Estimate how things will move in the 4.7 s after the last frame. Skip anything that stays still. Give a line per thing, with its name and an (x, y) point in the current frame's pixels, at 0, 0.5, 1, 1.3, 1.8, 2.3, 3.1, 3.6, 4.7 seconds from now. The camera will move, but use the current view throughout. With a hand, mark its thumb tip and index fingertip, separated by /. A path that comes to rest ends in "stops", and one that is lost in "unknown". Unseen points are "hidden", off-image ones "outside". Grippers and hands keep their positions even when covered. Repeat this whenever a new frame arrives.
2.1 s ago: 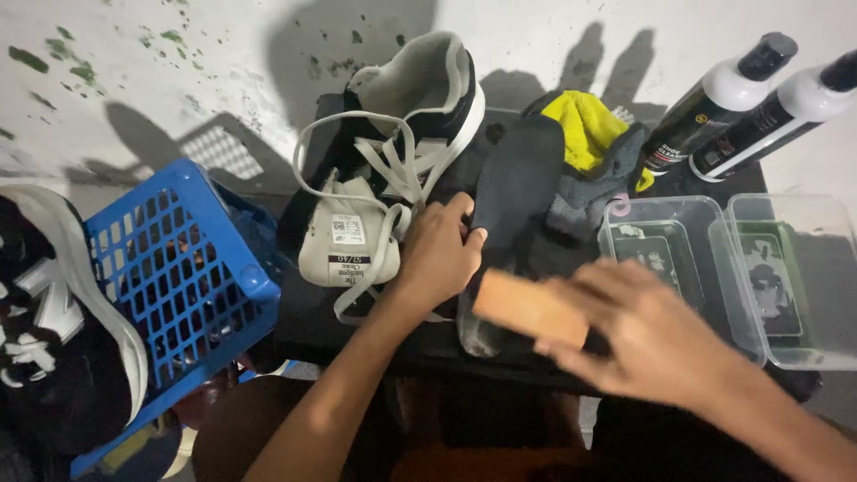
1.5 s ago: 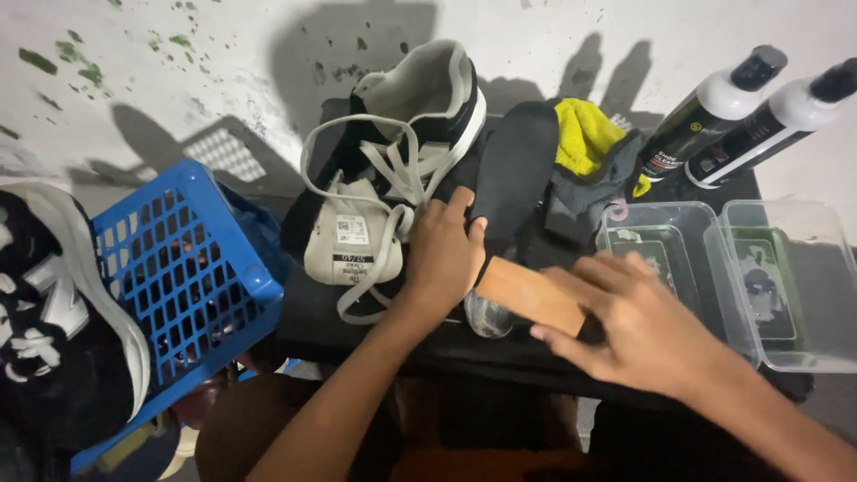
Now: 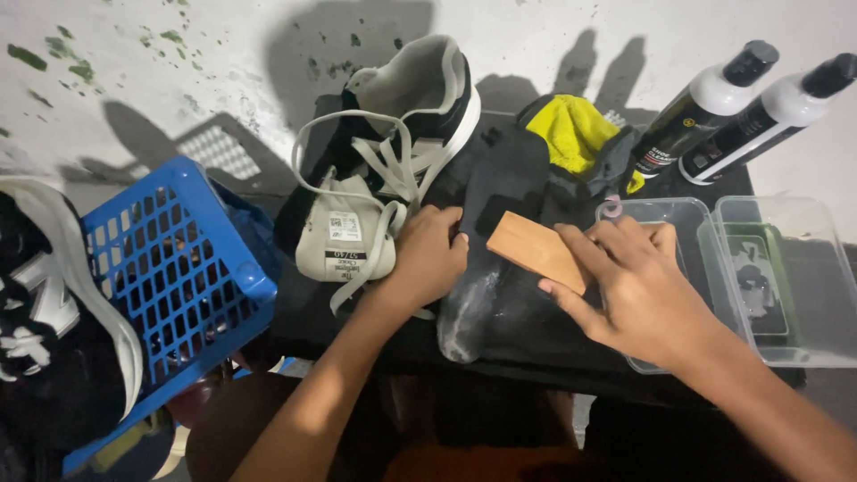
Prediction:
wooden shoe brush: (538, 253) (531, 250) (522, 267) (527, 253) (509, 294) (532, 258) (522, 303) (547, 266) (525, 306)
left hand: (464, 235)/(460, 233) (461, 242)/(462, 186) stops
right hand: (550, 287)/(560, 232) (542, 288)/(555, 232) (530, 306)/(549, 249) (540, 290)/(554, 237) (520, 328)/(526, 272) (542, 299)/(559, 237) (537, 344)/(534, 284) (560, 305)/(569, 247) (541, 347)/(539, 289)

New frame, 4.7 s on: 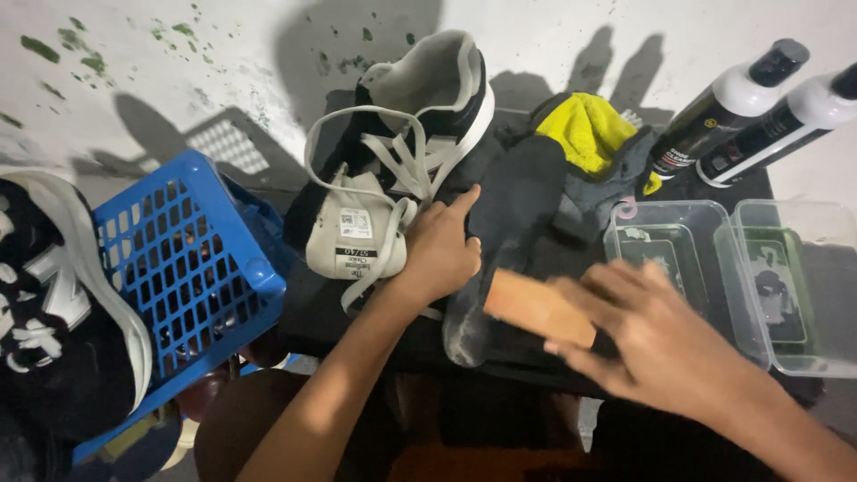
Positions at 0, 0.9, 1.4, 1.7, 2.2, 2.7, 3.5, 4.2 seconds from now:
wooden shoe brush: (540, 309) (552, 269) (534, 308) (532, 313) (556, 264) (539, 290) (547, 298) (547, 280)
right hand: (555, 352)/(554, 292) (563, 311)/(579, 244) (550, 350)/(547, 287) (546, 354)/(542, 292) (573, 305)/(579, 241) (553, 337)/(560, 271) (559, 341)/(564, 276) (560, 320)/(566, 259)

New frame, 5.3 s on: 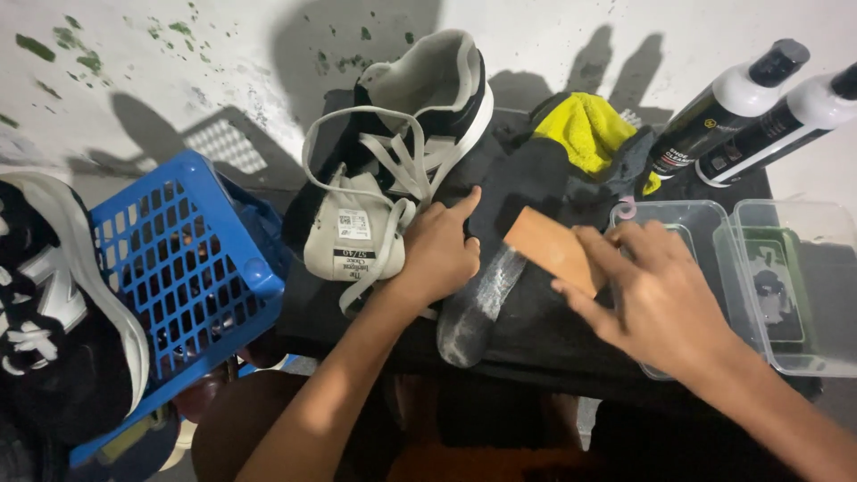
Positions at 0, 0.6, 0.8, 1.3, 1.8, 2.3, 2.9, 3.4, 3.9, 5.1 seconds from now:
wooden shoe brush: (556, 250) (532, 296) (544, 283) (540, 294) (526, 317) (553, 260) (541, 270) (561, 232) (543, 269) (567, 252)
right hand: (562, 291)/(581, 230) (544, 331)/(551, 284) (558, 326)/(569, 261) (553, 331)/(559, 279) (539, 357)/(537, 297) (563, 295)/(577, 238) (551, 305)/(561, 246) (566, 271)/(588, 212) (551, 309)/(561, 247) (576, 292)/(589, 228)

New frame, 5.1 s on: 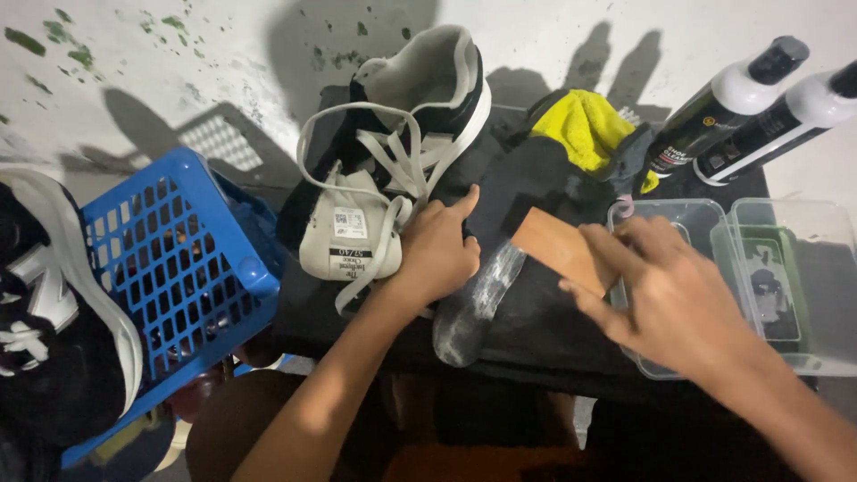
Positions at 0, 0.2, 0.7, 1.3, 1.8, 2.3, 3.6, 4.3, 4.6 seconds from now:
wooden shoe brush: (565, 250) (535, 298) (543, 284) (541, 275) (521, 316) (544, 260) (856, 263) (800, 260) (740, 240)
right hand: (574, 290)/(587, 227) (545, 335)/(550, 285) (552, 321)/(566, 262) (551, 314)/(565, 249) (534, 355)/(530, 293) (554, 298)/(573, 234) (822, 271)/outside (782, 278)/(822, 267) (745, 295)/(769, 237)

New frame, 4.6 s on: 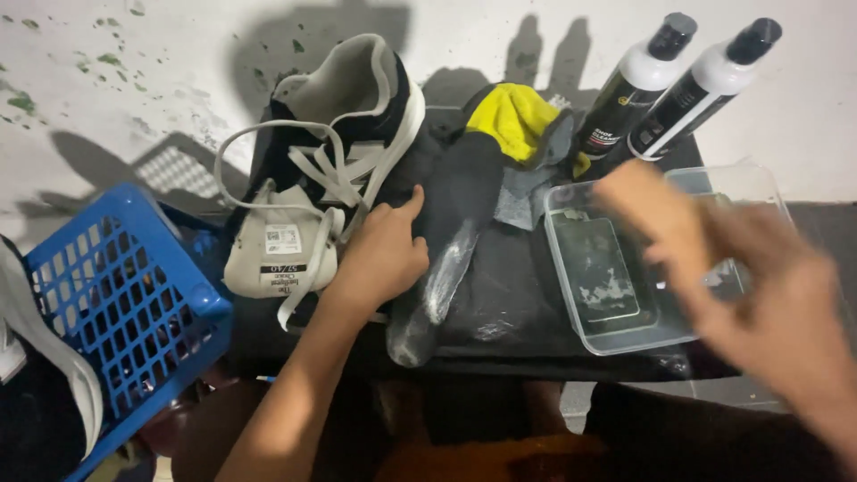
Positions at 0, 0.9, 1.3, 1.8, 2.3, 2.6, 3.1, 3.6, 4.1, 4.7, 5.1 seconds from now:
wooden shoe brush: (652, 214) (463, 257) (478, 244) (471, 269) (459, 306) (467, 286) (468, 303) (477, 279) (464, 304) (476, 256) (480, 246)
black insole: (450, 244) (440, 250) (441, 248) (441, 262) (449, 260) stops
left hand: (416, 238)/(420, 185) (414, 248)/(418, 196) (413, 245)/(419, 195) (423, 233)/(421, 203) (421, 232)/(420, 197) stops
right hand: (662, 266)/(678, 208) (472, 294)/(482, 235) (491, 281)/(500, 219) (482, 306)/(491, 245) (476, 345)/(466, 283) (485, 326)/(480, 268) (486, 340)/(478, 286) (490, 313)/(490, 259) (478, 340)/(473, 284) (488, 292)/(491, 236) (491, 280)/(497, 219)

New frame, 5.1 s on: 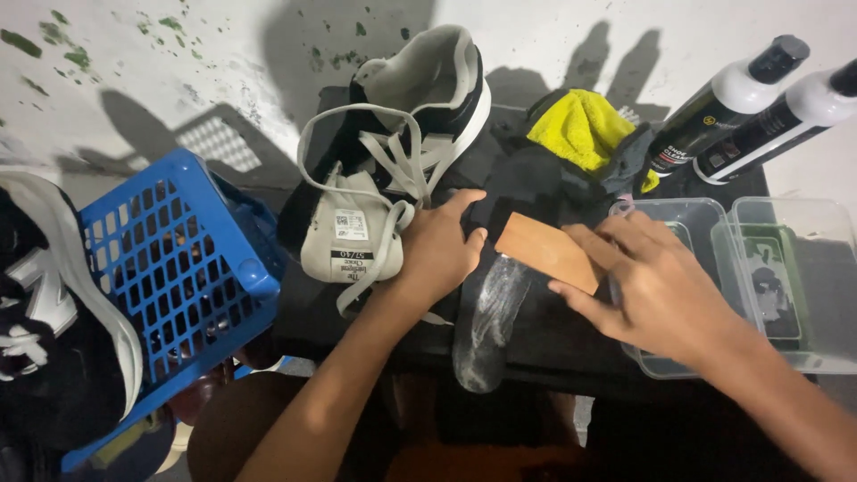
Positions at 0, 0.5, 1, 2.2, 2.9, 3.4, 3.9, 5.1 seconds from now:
wooden shoe brush: (549, 253) (528, 289) (523, 286) (543, 258) (529, 285) (514, 326) (533, 289) (518, 339)
right hand: (557, 289)/(570, 227) (538, 329)/(546, 273) (535, 327)/(540, 269) (551, 294)/(565, 231) (542, 325)/(546, 264) (531, 363)/(526, 308) (546, 328)/(546, 269) (537, 379)/(523, 313)

